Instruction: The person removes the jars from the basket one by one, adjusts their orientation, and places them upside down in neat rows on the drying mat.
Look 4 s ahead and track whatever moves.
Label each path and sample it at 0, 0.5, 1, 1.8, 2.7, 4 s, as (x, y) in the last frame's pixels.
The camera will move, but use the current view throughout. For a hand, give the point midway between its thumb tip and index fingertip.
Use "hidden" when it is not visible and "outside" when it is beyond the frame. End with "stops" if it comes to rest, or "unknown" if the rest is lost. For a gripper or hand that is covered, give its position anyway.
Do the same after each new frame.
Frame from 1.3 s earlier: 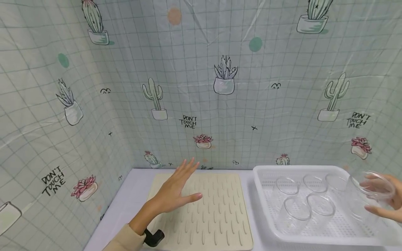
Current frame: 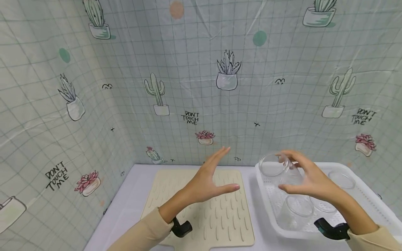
clear plastic jar: (281, 172) (256, 171) (240, 174) (235, 175) (232, 168) (227, 170)
left hand: (234, 166) (237, 162) (240, 167) (228, 169) (220, 163) (200, 165)
right hand: (278, 169) (256, 170) (243, 175) (238, 171) (247, 163) (236, 165)

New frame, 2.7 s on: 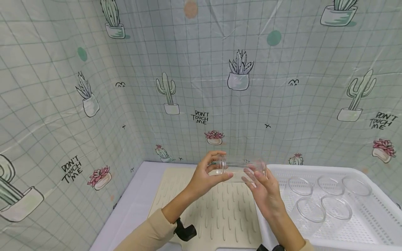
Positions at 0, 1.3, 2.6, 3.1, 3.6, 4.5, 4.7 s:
clear plastic jar: (242, 169) (236, 171) (201, 170) (190, 172) (185, 170) (180, 169) (180, 169)
left hand: (229, 163) (209, 165) (176, 206) (173, 212) (171, 214) unknown
right hand: (257, 165) (245, 166) (207, 159) (193, 160) (187, 163) (181, 164) (181, 165)

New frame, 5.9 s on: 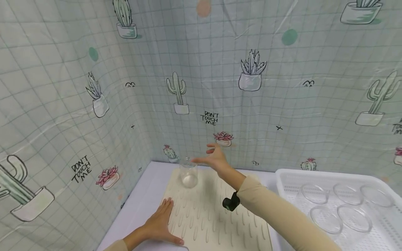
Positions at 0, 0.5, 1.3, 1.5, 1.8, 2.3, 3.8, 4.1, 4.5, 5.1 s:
right hand: (201, 151) (220, 151) (279, 164) (297, 169) (322, 178) (354, 198) (358, 216) (354, 217) (349, 217) (350, 218)

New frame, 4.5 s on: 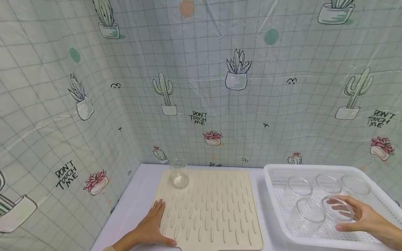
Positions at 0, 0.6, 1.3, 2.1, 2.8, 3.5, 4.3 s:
clear plastic jar: (334, 217) (336, 216) (353, 206) (349, 190) (327, 183) (286, 188) (262, 197)
right hand: (332, 206) (332, 207) (350, 195) (341, 179) (316, 177) (274, 186) (257, 193)

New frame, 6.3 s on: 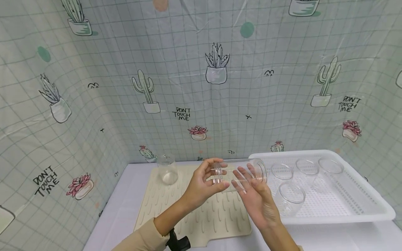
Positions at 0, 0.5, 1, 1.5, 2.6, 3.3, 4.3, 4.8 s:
clear plastic jar: (239, 174) (238, 173) (236, 172) (227, 169) (201, 168) (197, 167) (191, 166) (188, 166)
left hand: (227, 170) (226, 170) (214, 171) (195, 185) (170, 206) (169, 213) (169, 213) unknown
right hand: (250, 170) (249, 169) (246, 166) (238, 161) (208, 158) (201, 157) (191, 160) (188, 161)

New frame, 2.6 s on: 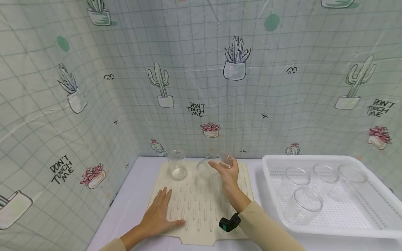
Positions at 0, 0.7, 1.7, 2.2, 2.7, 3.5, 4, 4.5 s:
clear plastic jar: (214, 167) (209, 166) (202, 164) (199, 164) stops
right hand: (220, 156) (213, 155) (202, 157) (199, 158) (201, 152) (222, 133) (244, 136) (272, 148)

